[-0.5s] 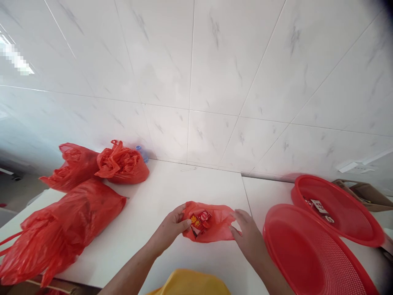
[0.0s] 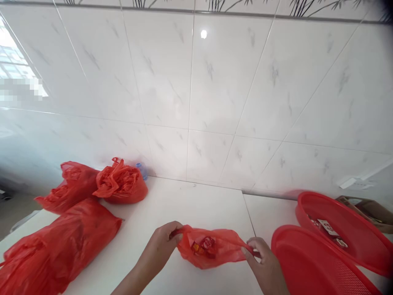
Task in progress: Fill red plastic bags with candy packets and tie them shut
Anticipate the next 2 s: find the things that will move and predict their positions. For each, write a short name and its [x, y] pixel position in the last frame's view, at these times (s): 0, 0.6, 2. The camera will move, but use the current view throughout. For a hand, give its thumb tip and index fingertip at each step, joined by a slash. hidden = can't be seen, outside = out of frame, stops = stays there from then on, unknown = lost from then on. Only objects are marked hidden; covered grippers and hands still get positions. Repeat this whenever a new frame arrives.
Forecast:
small red plastic bag with candy: [210, 247] [203, 275] [208, 249]
left hand: [181, 235]/[185, 238] [195, 251]/[199, 248] [202, 234]/[201, 239]
right hand: [243, 247]/[249, 257] [204, 251]/[201, 243] [211, 232]/[205, 224]

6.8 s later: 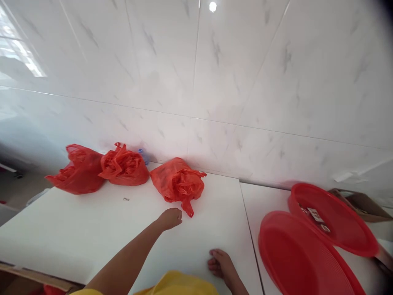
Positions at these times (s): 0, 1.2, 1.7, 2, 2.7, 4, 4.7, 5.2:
red plastic basket: [305, 258] hidden outside outside outside outside outside hidden
red plastic basket: [332, 218] [332, 218] [332, 218] [332, 218] [336, 212] [305, 191] [310, 255] [310, 255]

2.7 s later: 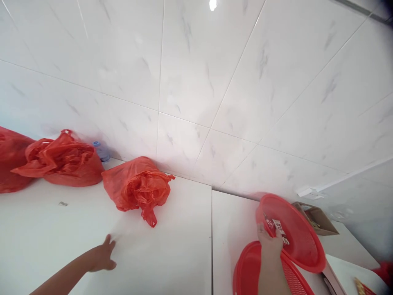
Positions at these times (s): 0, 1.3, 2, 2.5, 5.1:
red plastic basket: [273, 275] [273, 275] [273, 275] hidden [276, 236]
red plastic basket: [291, 232] [255, 224] hidden hidden hidden
left hand: [111, 266]/[116, 248] [113, 267]/[114, 243] stops
right hand: [274, 226]/[266, 220] [262, 234]/[258, 238] outside unknown

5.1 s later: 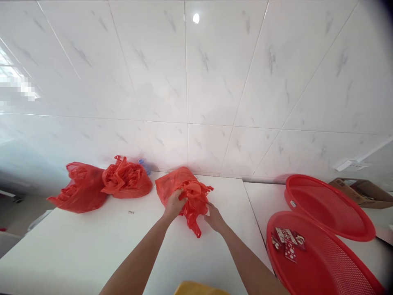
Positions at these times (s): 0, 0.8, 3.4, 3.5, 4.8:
thin red plastic bag: hidden hidden hidden [249, 254] [218, 266]
right hand: [204, 216]/[200, 205] [214, 234]/[211, 222] unknown

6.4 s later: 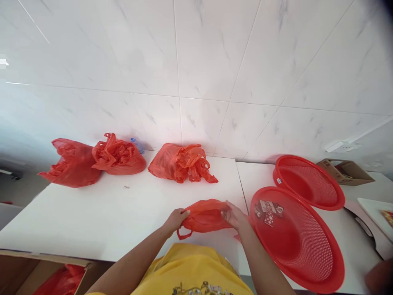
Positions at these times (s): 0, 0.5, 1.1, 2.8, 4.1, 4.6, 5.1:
thin red plastic bag: [206, 216] [207, 216] [206, 224] [210, 229] [211, 216] stops
left hand: [191, 210]/[186, 218] [189, 207]/[183, 211] [179, 215]/[174, 215] [191, 206]/[189, 209] [192, 208]/[187, 214] [190, 210]/[185, 216] [191, 211]/[185, 217]
right hand: [224, 200]/[223, 205] [220, 219]/[218, 216] [233, 223]/[232, 224] unknown

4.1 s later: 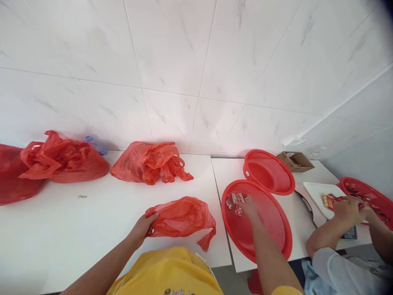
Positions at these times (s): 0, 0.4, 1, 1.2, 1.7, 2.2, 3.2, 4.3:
thin red plastic bag: [182, 217] [181, 217] [182, 217] [182, 218] [182, 219] [178, 220] [173, 221] [164, 240]
bunch of red and white candy packets: hidden hidden hidden [243, 212] [227, 219] [176, 226] [145, 248] [145, 248]
left hand: [162, 212]/[156, 219] [160, 215]/[154, 222] [160, 216]/[154, 223] [160, 217]/[154, 225] [162, 220]/[158, 224] [158, 224]/[159, 219] [152, 218]/[150, 205] [166, 225]/[169, 214]

